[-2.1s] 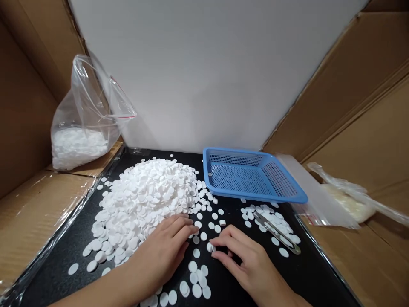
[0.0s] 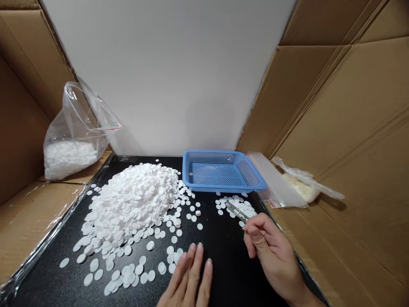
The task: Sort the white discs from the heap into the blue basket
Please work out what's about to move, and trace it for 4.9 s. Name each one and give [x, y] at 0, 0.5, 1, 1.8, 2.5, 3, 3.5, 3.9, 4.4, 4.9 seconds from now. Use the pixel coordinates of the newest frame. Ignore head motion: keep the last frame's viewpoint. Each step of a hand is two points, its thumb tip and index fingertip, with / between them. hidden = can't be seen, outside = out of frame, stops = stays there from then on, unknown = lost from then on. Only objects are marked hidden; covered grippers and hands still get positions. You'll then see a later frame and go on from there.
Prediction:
small white disc: hidden hidden hidden hidden hidden outside outside [112, 294] hidden hidden
right hand: [248, 225]/[245, 235] [238, 224]/[238, 238] [237, 224]/[235, 236] [267, 206]/[260, 213] [250, 208]/[248, 218] [231, 226]/[234, 234] [203, 250]/[204, 252] [177, 252]/[179, 263] [135, 282]/[125, 288] [179, 246]/[181, 255]

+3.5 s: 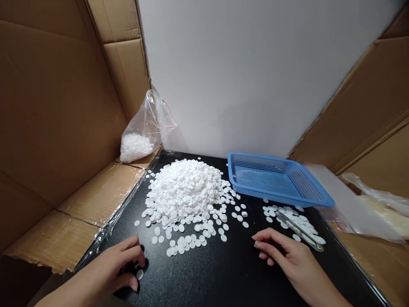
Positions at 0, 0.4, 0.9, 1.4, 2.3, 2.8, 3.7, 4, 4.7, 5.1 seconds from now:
small white disc: [159, 257] [174, 248] hidden hidden hidden hidden hidden hidden hidden hidden
right hand: [254, 239]/[252, 243] [226, 234]/[228, 244] [188, 247]/[180, 249] [228, 230]/[228, 239] [267, 208]/[263, 214] [233, 219]/[230, 227] [238, 228]/[234, 229] [239, 232]/[235, 231] [237, 228]/[235, 232] [237, 222]/[237, 233]

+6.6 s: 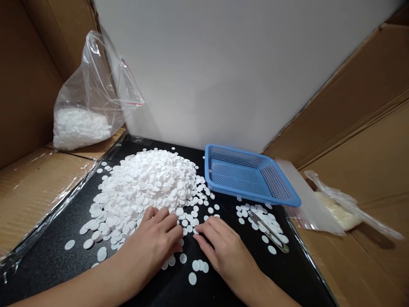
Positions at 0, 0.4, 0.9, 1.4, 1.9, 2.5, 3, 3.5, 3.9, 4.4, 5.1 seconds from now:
left hand: [181, 235]/[174, 242] [184, 235]/[178, 249] [188, 231]/[185, 242] [189, 262]/[182, 269] [182, 257]/[180, 259] [183, 240]/[187, 250] [152, 230]/[154, 241] [167, 261]/[164, 259] [176, 249]/[172, 258] [155, 215]/[157, 221] [164, 263]/[163, 272]
right hand: [199, 233]/[195, 238] [207, 246]/[206, 258] [204, 243]/[197, 246] [197, 242]/[189, 244] [201, 245]/[198, 254] [201, 249]/[193, 252] [181, 249]/[177, 251] [192, 250]/[187, 261] [201, 230]/[196, 238] [181, 259]/[172, 264] [200, 235]/[199, 244]

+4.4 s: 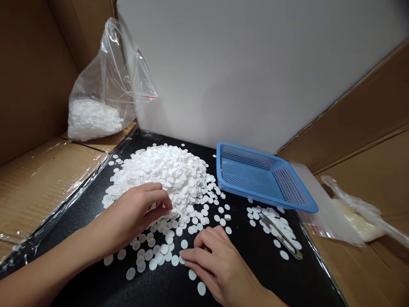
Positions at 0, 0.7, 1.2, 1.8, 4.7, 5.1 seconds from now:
left hand: [166, 209]/[169, 215] [173, 256]/[173, 266] [188, 234]/[191, 243] [169, 233]/[174, 242] [200, 293]/[191, 278] [190, 265]/[188, 271]
right hand: [192, 254]/[183, 258] [212, 232]/[211, 241] [209, 236]/[200, 241] [186, 262]/[182, 263] [285, 212]/[290, 234] [229, 224]/[225, 229]

